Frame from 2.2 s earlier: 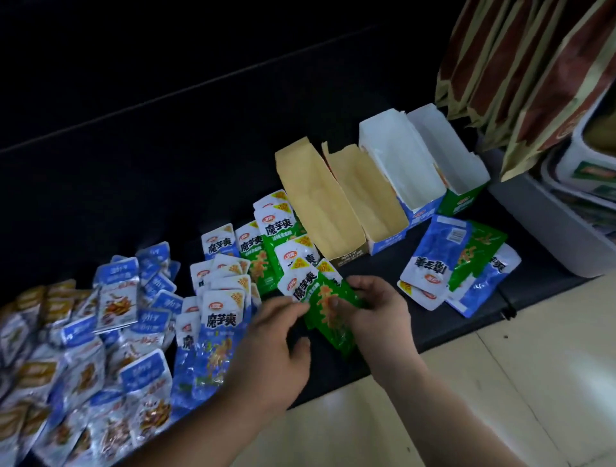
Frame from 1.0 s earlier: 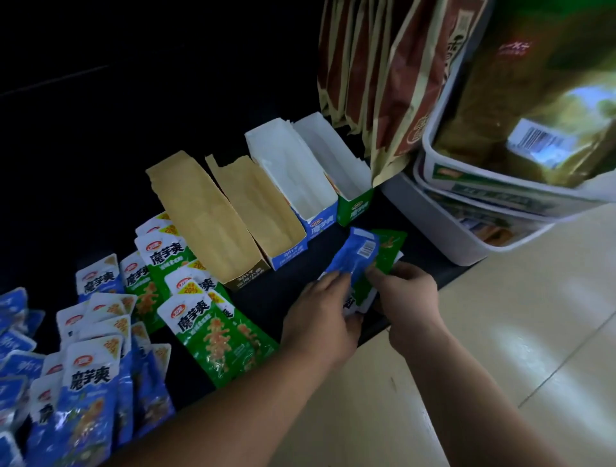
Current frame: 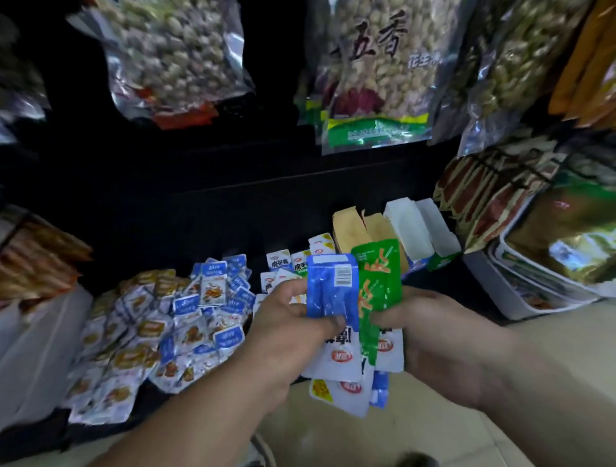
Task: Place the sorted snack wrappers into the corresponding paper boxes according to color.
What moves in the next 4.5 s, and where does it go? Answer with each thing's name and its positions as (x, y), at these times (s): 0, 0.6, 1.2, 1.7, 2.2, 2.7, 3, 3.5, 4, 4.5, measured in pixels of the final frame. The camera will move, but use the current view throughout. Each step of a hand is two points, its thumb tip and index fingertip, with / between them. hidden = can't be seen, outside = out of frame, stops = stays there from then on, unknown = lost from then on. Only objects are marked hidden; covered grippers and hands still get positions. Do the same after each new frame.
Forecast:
bunch of blue snack packets: (335, 318) (324, 280) (336, 291) (341, 292) (343, 295) (347, 303) (342, 298) (346, 286) (337, 315) (345, 319)
pair of green snack packets: (378, 303) (383, 292) (386, 299) (378, 283) (385, 288) (374, 282) (403, 279) (403, 276) (390, 285) (378, 292)
left hand: (348, 321)/(329, 285) (332, 284)/(332, 266) (344, 297)/(340, 282) (352, 294)/(352, 280) (365, 316)/(359, 282) (366, 319)/(357, 285) (351, 306)/(343, 276) (333, 322)/(350, 278) (325, 271)/(323, 273) (339, 297)/(344, 278)
right hand: (373, 327)/(342, 305) (394, 311)/(377, 290) (394, 309)/(383, 292) (384, 292)/(377, 267) (391, 294)/(383, 280) (385, 296)/(381, 285) (409, 289)/(393, 279) (406, 281)/(403, 275) (399, 290)/(396, 282) (380, 302)/(375, 292)

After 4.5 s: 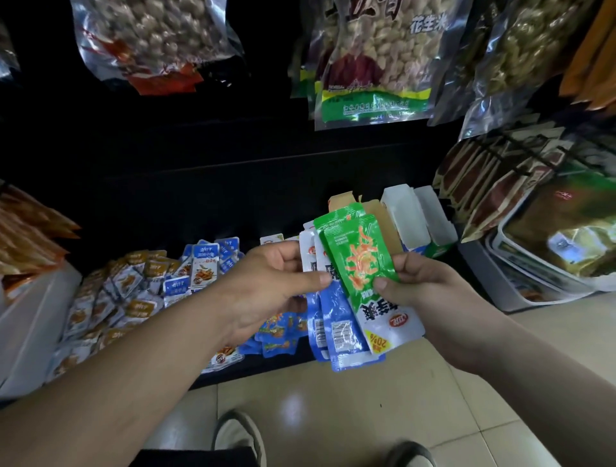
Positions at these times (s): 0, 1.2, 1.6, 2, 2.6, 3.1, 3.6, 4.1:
bunch of blue snack packets: (332, 303) (326, 281) (329, 296) (346, 305) (364, 318) (298, 291) (267, 311) (279, 305)
pair of green snack packets: (368, 277) (371, 270) (388, 318) (372, 260) (377, 267) (394, 278) (382, 296) (349, 300)
left hand: (326, 280)/(333, 261) (346, 281)/(345, 266) (323, 302)/(334, 287) (337, 304)/(338, 307) (349, 318)/(345, 320) (309, 284)/(307, 281) (258, 302)/(245, 288) (272, 291)/(260, 291)
right hand: (369, 287)/(364, 276) (368, 282)/(384, 280) (377, 309)/(373, 293) (379, 268)/(407, 239) (392, 275)/(383, 273) (393, 276)/(394, 266) (375, 295)/(374, 289) (345, 294)/(356, 300)

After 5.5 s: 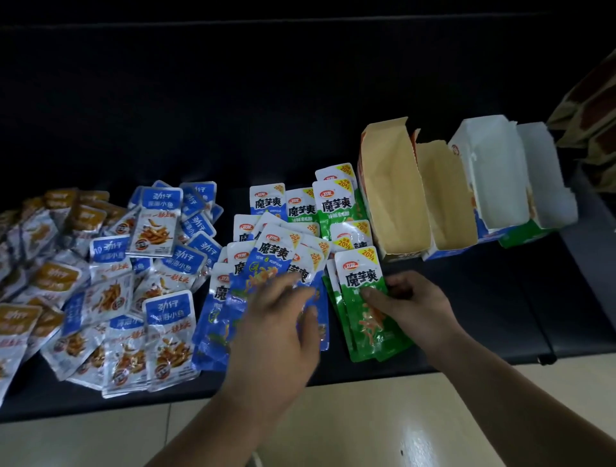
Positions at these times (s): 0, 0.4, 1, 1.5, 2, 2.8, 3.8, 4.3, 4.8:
green and white paper box: (545, 183) (545, 183) (545, 183) (562, 206) (598, 315) (574, 260) (554, 371) (517, 322) (493, 306)
pair of green snack packets: (369, 303) (387, 318) (471, 291) (463, 292) (473, 315) (456, 297) (551, 306) (528, 289) (488, 293)
small stack of green snack packets: (346, 308) (366, 309) (448, 268) (440, 270) (447, 292) (429, 269) (543, 263) (538, 249) (492, 281)
left hand: (311, 311)/(311, 294) (377, 314)/(368, 306) (465, 284)/(461, 268) (456, 285)/(452, 270) (468, 311)/(461, 293) (453, 297)/(445, 277) (523, 308)/(537, 255) (467, 294)/(489, 228) (462, 304)/(477, 251)
right hand: (363, 289)/(379, 284) (383, 305)/(395, 307) (518, 267)/(513, 259) (536, 268)/(549, 233) (557, 346)/(549, 339) (546, 298)/(533, 289) (558, 324)/(569, 275) (520, 295)/(535, 262) (476, 299)/(503, 278)

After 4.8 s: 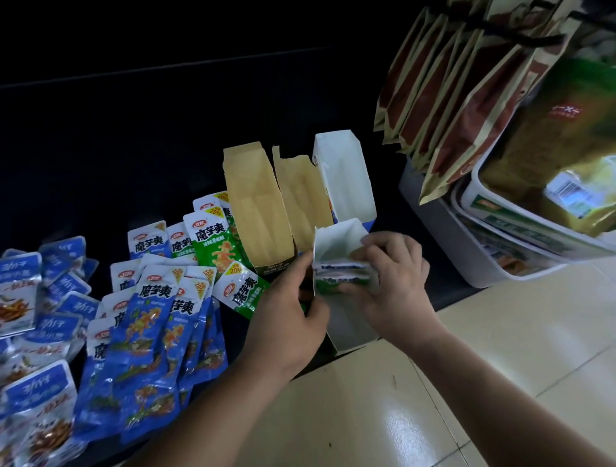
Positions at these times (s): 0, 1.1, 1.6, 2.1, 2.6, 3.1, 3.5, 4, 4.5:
green and white paper box: (345, 289) (348, 291) (367, 288) stops
pair of green snack packets: (344, 278) (344, 262) (364, 258) (351, 243) stops
small stack of green snack packets: (344, 267) (346, 235) (366, 232) (363, 222) stops
single green snack packet: (245, 293) (245, 293) (245, 293) (228, 296) (235, 292) (244, 287) (260, 284) (253, 287) (258, 277)
few green snack packets: (216, 241) (216, 241) (216, 241) (216, 241) (216, 240) (225, 233) (239, 245) (203, 264) (248, 274)
left hand: (318, 294)/(320, 246) (323, 290)/(321, 251) (334, 293)/(332, 259) (214, 334)/(209, 342) (224, 248)/(197, 234) (230, 237)/(218, 234) (249, 242)/(224, 242) (211, 264)/(203, 258) (256, 278)/(247, 245)
right hand: (337, 286)/(352, 262) (356, 253)/(379, 213) (379, 250)/(388, 250) (239, 338)/(240, 306) (248, 326)/(257, 299) (258, 315)/(270, 293) (268, 301)/(278, 304) (244, 302)/(276, 289) (280, 298)/(280, 258)

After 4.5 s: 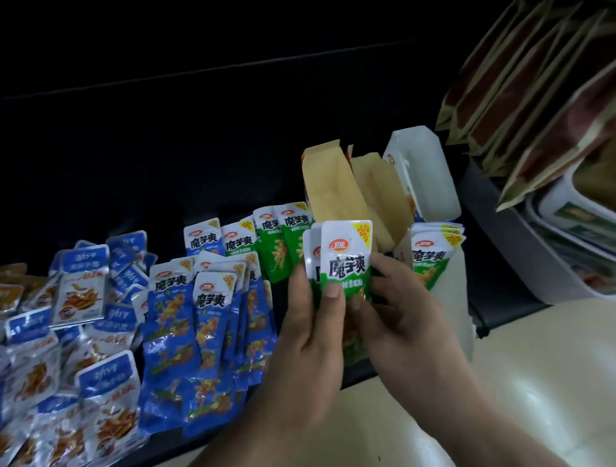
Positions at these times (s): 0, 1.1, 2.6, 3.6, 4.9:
green and white paper box: (438, 289) (435, 304) (430, 306) stops
single green snack packet: (346, 284) (432, 279) (435, 272) stops
few green snack packets: (325, 279) (429, 251) (440, 243) stops
bunch of green snack packets: (285, 239) (285, 239) (302, 258) (306, 299) (320, 341)
left hand: (337, 284)/(323, 248) (403, 303)/(418, 286) (315, 305)/(318, 251) (293, 268)/(293, 233) (306, 357)/(293, 317)
right hand: (353, 305)/(355, 264) (440, 285)/(469, 230) (340, 321)/(332, 306) (306, 330)/(294, 295) (325, 362)/(333, 328)

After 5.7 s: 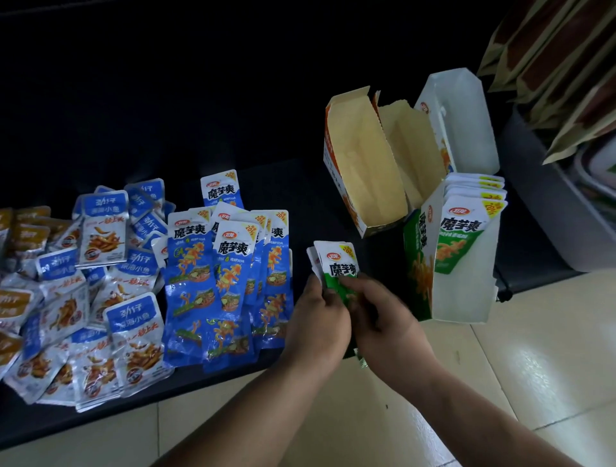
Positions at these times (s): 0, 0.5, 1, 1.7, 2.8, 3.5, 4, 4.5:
green and white paper box: (454, 255) (454, 255) (454, 255) (454, 255) (454, 255) (475, 267) (525, 255) (517, 247)
bunch of green snack packets: (339, 294) (335, 295) (526, 221) (513, 210) (444, 263) (472, 255) (518, 248) (515, 242)
left hand: (332, 284)/(333, 269) (332, 285)/(333, 262) (505, 241)/(515, 178) (479, 228)/(501, 152) (435, 251)/(435, 224) (462, 255)/(453, 243) (469, 233)/(471, 212) (413, 237)/(419, 206)
right hand: (353, 306)/(338, 282) (353, 296)/(356, 251) (534, 252)/(570, 168) (504, 238)/(536, 185) (455, 260)/(506, 198) (472, 262)/(508, 219) (505, 265)/(561, 230) (456, 291)/(503, 238)

